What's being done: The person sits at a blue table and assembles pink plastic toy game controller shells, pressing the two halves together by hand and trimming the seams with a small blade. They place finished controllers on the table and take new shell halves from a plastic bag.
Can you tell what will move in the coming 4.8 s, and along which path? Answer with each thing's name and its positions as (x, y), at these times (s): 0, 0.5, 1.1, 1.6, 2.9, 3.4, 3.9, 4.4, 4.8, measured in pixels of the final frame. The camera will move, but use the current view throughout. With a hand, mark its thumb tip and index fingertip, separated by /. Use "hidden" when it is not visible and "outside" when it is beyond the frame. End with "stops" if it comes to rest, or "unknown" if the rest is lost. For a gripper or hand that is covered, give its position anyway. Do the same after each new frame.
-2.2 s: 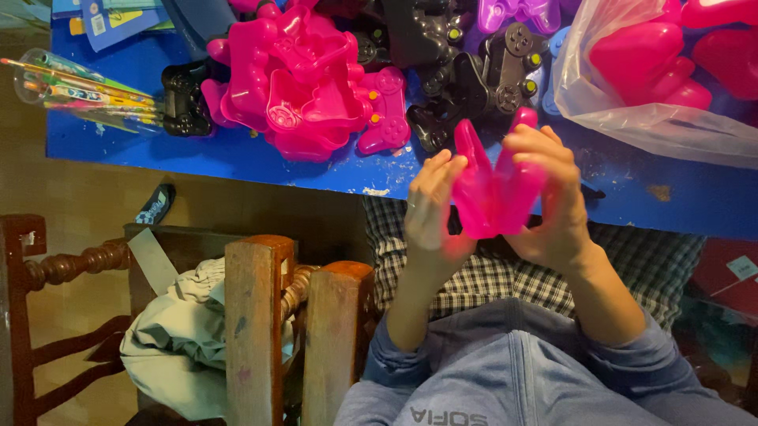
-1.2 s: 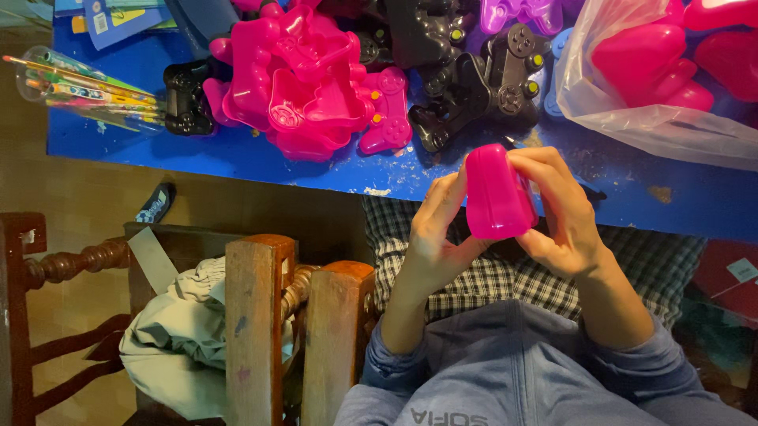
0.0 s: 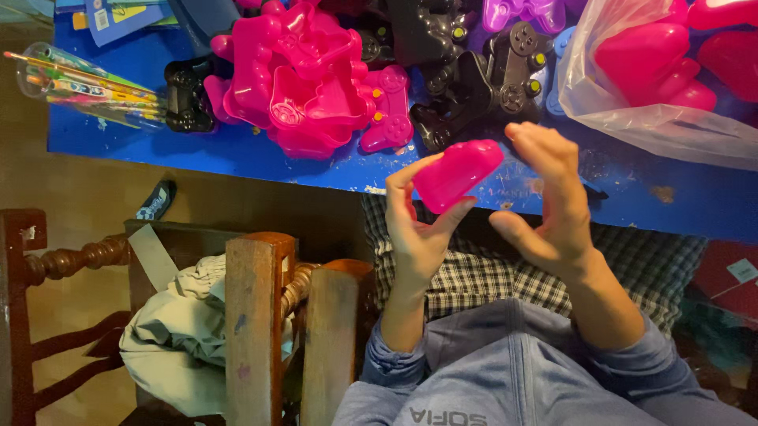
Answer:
pink toy controller with yellow buttons: (456, 175) (483, 188) (463, 174) (476, 190) (465, 184) (481, 189) (476, 193) (479, 173) (480, 172)
left hand: (476, 201)/(431, 162) (494, 223)/(458, 160) (439, 209)/(413, 156) (471, 226)/(430, 162) (499, 227)/(484, 180) (475, 229)/(453, 184) (419, 195)/(423, 163) (423, 214)/(421, 137) (451, 230)/(419, 144)
right hand: (482, 219)/(512, 140) (501, 210)/(500, 160) (507, 204)/(537, 111) (487, 218)/(503, 161) (486, 203)/(489, 168) (483, 221)/(505, 153) (477, 226)/(504, 167) (478, 198)/(488, 187) (497, 200)/(535, 143)

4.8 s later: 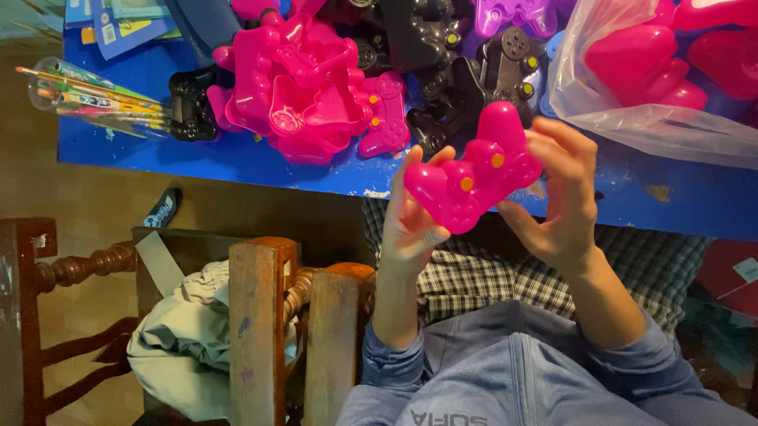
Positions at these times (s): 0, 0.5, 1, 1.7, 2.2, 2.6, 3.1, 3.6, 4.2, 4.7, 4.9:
pink toy controller with yellow buttons: (476, 174) (485, 167) (632, 128) (674, 129) stops
pink controller back shell half: (311, 108) (311, 108) (311, 108) (311, 108) (311, 108) (311, 108) (329, 114) (423, 122) (445, 152) (430, 154) (439, 154)
pink controller front shell half: (311, 128) (311, 128) (311, 128) (311, 128) (311, 128) (311, 128) (330, 129) (440, 114) (466, 142) (490, 147) (491, 149)
left hand: (449, 232)/(417, 147) (460, 235)/(445, 171) (520, 171)/(507, 117) (607, 162)/(631, 152) (539, 169)/(550, 138) (373, 130)/(348, 113) (398, 130)/(382, 130) (456, 170)/(436, 167) (436, 193)/(409, 168) (435, 186)/(423, 149) (447, 197)/(449, 156)
right hand: (494, 202)/(530, 145) (500, 201)/(532, 124) (664, 166)/(711, 113) (723, 125)/outside (680, 148)/(715, 122) (662, 133)/(682, 113) (503, 181)/(498, 176) (476, 161)/(470, 125) (485, 170)/(470, 134) (523, 165)/(473, 135) (524, 167)/(476, 134)

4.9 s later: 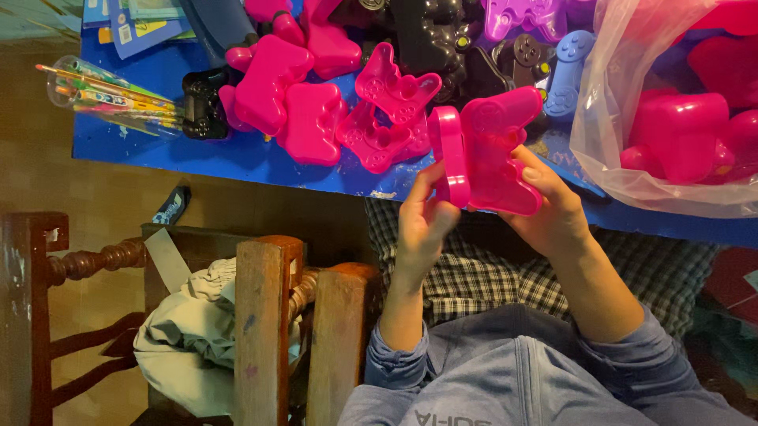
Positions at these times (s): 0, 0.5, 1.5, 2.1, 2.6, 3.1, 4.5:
pink controller back shell half: (448, 156) (446, 154) (463, 156) (472, 154) (466, 158) (429, 152) (454, 153)
pink controller front shell half: (500, 151) (536, 132) (532, 167) (538, 181) (562, 148) (552, 155) (552, 158)
left hand: (454, 200)/(456, 159) (412, 192)/(428, 170) (476, 202)/(467, 182) (484, 207)/(468, 196) (472, 207)/(460, 192) (399, 192)/(398, 177) (435, 195)/(435, 171)
right hand: (532, 171)/(484, 138) (568, 154)/(518, 117) (553, 198)/(508, 147) (567, 202)/(517, 159) (590, 161)/(536, 119) (576, 159)/(514, 125) (583, 161)/(521, 129)

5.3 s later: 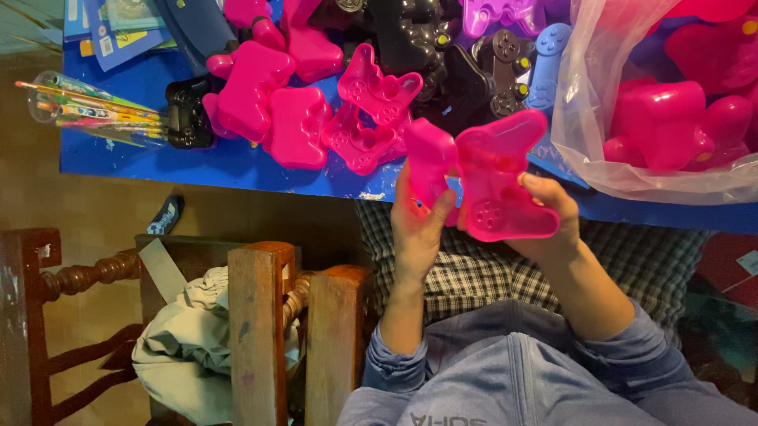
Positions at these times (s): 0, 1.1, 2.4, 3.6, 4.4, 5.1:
pink controller back shell half: (429, 166) (369, 169) (380, 170) (401, 173) (404, 166) (405, 161)
pink controller front shell half: (502, 178) (487, 158) (450, 162) (491, 142) (480, 157) (499, 138)
left hand: (452, 193)/(424, 152) (379, 186)/(377, 149) (395, 192)/(365, 157) (384, 194)/(408, 152) (425, 184)/(400, 153) (421, 174)/(384, 150)
right hand: (534, 177)/(476, 160) (486, 181)/(502, 128) (459, 197)/(465, 143) (511, 145)/(481, 115) (466, 190)/(510, 112) (495, 156)/(525, 105)

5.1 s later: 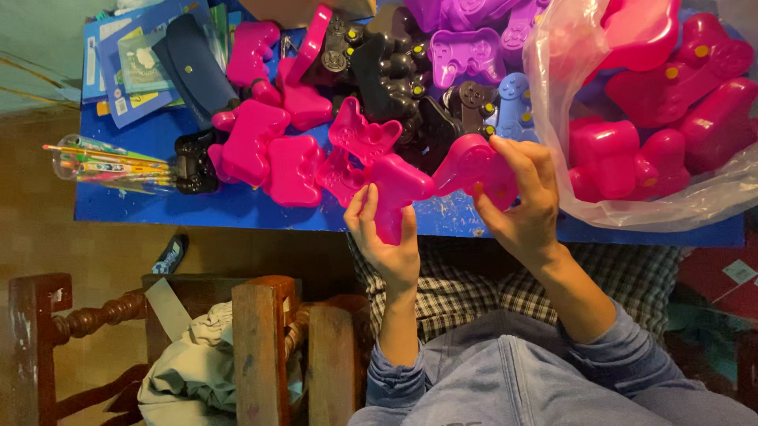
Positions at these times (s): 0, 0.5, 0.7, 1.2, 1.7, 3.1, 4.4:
pink controller back shell half: (393, 194) (399, 200) (399, 203) (394, 197) (429, 194) (444, 194) (437, 202)
pink controller front shell half: (476, 170) (481, 171) (484, 171) (488, 187) (458, 197) (462, 192) (437, 197)
left hand: (409, 205)/(374, 185) (413, 211)/(380, 194) (409, 217)/(359, 205) (406, 221)/(382, 189) (430, 218)/(416, 182) (433, 244)/(419, 185) (439, 206)/(412, 171)
right hand: (475, 186)/(495, 141) (479, 188)/(504, 143) (481, 188)/(510, 147) (479, 205)/(490, 158) (452, 215)/(467, 167) (474, 192)/(455, 171) (447, 219)/(451, 168)

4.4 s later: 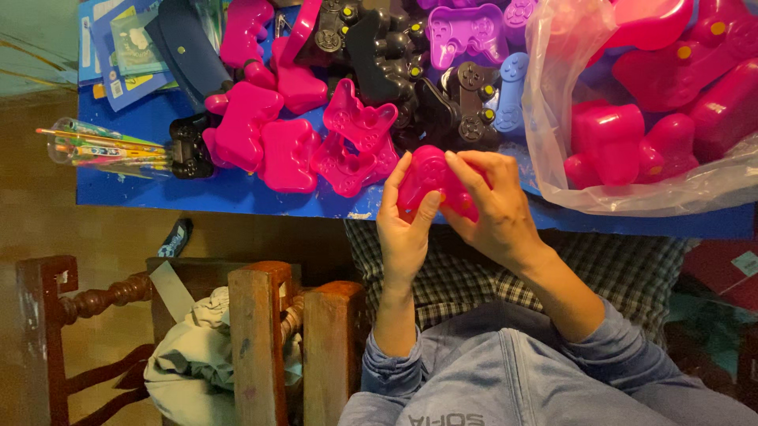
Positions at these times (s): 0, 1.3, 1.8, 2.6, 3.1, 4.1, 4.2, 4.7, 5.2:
pink controller back shell half: (435, 189) (455, 206) (454, 190) (477, 224) (476, 225) (472, 221) (470, 220) (451, 181) (448, 203)
pink controller front shell half: (435, 183) (455, 203) (456, 200) (476, 208) (473, 210) (468, 207) (467, 206) (450, 170) (448, 191)
left hand: (436, 193)/(410, 156) (443, 195)/(426, 175) (444, 195)/(429, 175) (491, 241)/(440, 191) (486, 238)/(436, 194) (484, 238)/(429, 198) (482, 236)/(427, 196) (430, 197)/(406, 157) (437, 219)/(415, 169)
right hand: (444, 206)/(448, 154) (492, 178)/(471, 176) (494, 180)/(472, 157) (524, 242)/(508, 176) (519, 240)/(508, 177) (539, 217)/(487, 170) (536, 216)/(485, 169) (463, 196)/(478, 143) (446, 224)/(462, 174)

